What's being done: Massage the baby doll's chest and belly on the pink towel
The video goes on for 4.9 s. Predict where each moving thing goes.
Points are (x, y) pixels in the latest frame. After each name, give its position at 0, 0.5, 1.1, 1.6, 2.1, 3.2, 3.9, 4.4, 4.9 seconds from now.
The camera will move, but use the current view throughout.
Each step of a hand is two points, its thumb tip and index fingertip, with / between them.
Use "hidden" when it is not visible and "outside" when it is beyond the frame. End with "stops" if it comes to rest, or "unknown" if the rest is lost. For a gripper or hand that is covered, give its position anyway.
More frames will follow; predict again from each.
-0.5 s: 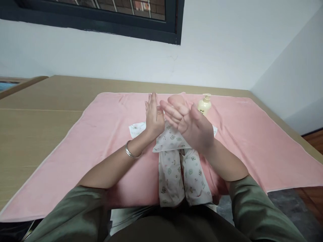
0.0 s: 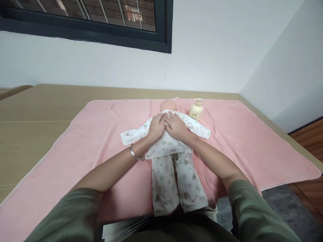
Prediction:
right hand: (165, 126)/(163, 117) (169, 121)/(171, 113) (170, 122)/(175, 121) (169, 123)/(173, 124) (169, 123)/(174, 115) (169, 122)/(174, 114) (169, 124)/(172, 116) (170, 124)/(174, 118) (170, 124)/(178, 120)

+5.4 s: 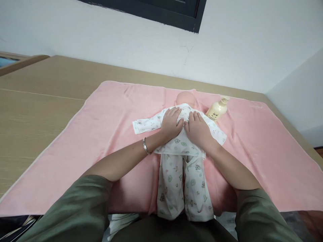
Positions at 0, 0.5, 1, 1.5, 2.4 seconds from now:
right hand: (186, 121)/(191, 111) (186, 120)/(186, 108) (184, 122)/(183, 113) (184, 122)/(183, 114) (184, 123)/(180, 117)

